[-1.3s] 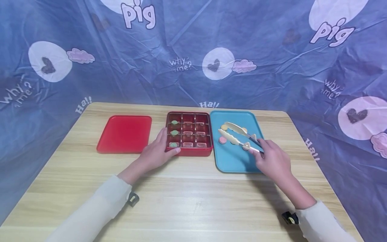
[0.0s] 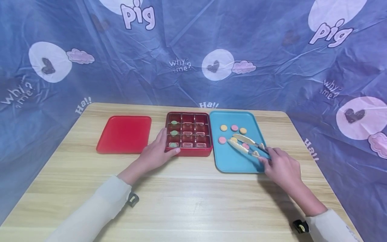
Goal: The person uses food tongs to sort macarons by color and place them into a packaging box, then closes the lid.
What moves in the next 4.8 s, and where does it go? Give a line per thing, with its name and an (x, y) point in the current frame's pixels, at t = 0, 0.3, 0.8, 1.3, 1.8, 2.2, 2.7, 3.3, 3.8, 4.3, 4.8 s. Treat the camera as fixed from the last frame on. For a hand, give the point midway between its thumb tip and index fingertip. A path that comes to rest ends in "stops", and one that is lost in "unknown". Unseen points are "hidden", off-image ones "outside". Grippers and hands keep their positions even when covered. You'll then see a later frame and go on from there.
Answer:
cream-tipped food tongs: (250, 147) (251, 147) (251, 148) (251, 148) (247, 143) (237, 137) (217, 140) (209, 143) (209, 143) (213, 142) (227, 140)
yellow macaron: (234, 139) (234, 139) (233, 139) (232, 140) (227, 135) (216, 130) (198, 134) (189, 138) (189, 141) stops
right hand: (269, 154) (270, 154) (270, 155) (269, 156) (264, 150) (254, 144) (236, 145) (225, 148) (225, 148) (228, 148) (243, 147)

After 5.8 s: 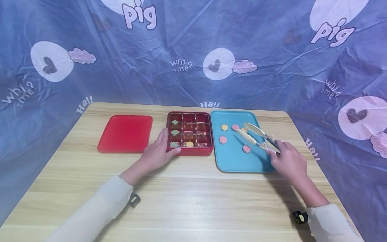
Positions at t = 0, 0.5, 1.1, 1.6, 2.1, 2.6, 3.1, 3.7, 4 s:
cream-tipped food tongs: (260, 138) (261, 140) (261, 141) (261, 141) (258, 138) (246, 135) (228, 134) (209, 133) (207, 132)
yellow macaron: (244, 130) (244, 130) (244, 131) (243, 131) (240, 129) (227, 125) (208, 125) (190, 126) (188, 126)
right hand: (278, 146) (279, 148) (277, 149) (278, 149) (276, 147) (264, 143) (244, 140) (225, 138) (223, 137)

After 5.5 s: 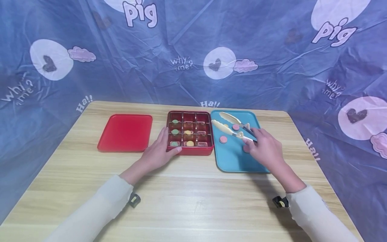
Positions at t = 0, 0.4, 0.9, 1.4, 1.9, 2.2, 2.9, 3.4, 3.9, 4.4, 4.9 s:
cream-tipped food tongs: (236, 128) (239, 132) (240, 134) (241, 135) (241, 135) (241, 135) (238, 133) (226, 128) (215, 124) (208, 123) (208, 123)
yellow macaron: (225, 127) (225, 127) (225, 127) (225, 127) (224, 128) (224, 127) (220, 123) (207, 119) (198, 116) (191, 116) (189, 122)
right hand: (253, 135) (257, 137) (257, 142) (257, 143) (257, 143) (258, 143) (254, 140) (242, 135) (230, 131) (223, 128) (222, 129)

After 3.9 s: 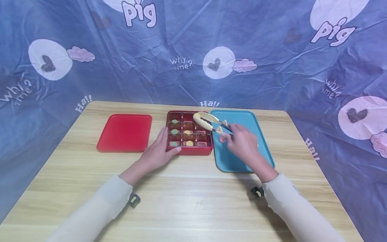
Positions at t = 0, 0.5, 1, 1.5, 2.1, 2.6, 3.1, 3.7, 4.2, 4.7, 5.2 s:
cream-tipped food tongs: (215, 124) (208, 123) (208, 123) (211, 123) (229, 125) (240, 137) (242, 147) (242, 148) (243, 149) (244, 147) (238, 144)
yellow macaron: (197, 116) (190, 116) (189, 122) stops
pink macaron: (223, 139) (223, 139) (223, 139) (223, 139) (223, 139) (223, 139) (223, 139) (223, 138) (223, 138) (224, 136) (218, 133)
right hand: (230, 130) (222, 128) (221, 129) (224, 129) (244, 132) (255, 144) (258, 153) (259, 155) (259, 156) (261, 155) (255, 153)

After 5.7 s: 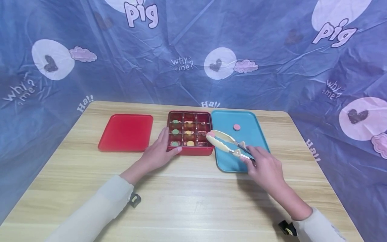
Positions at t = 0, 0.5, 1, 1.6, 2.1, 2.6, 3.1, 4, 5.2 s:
cream-tipped food tongs: (232, 145) (229, 147) (230, 148) (240, 150) (261, 155) (269, 160) (270, 162) (269, 162) (265, 157)
pink macaron: (210, 134) (207, 137) (202, 144) stops
right hand: (249, 154) (245, 155) (246, 156) (259, 159) (279, 165) (288, 171) (289, 173) (287, 174) (283, 167)

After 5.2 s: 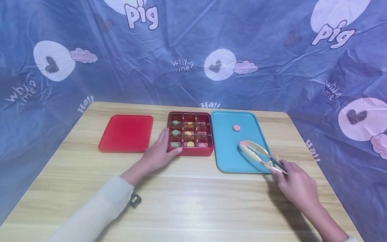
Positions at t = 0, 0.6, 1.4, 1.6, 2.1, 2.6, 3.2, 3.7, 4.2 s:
cream-tipped food tongs: (265, 157) (251, 146) (228, 137) (225, 136) (225, 136) (232, 137) (247, 136) (251, 136) (253, 137)
pink macaron: (243, 144) (231, 134) (208, 127) (205, 127) (203, 133) stops
right hand: (282, 167) (269, 155) (244, 144) (242, 143) (241, 143) (248, 144) (263, 145) (268, 144) (269, 145)

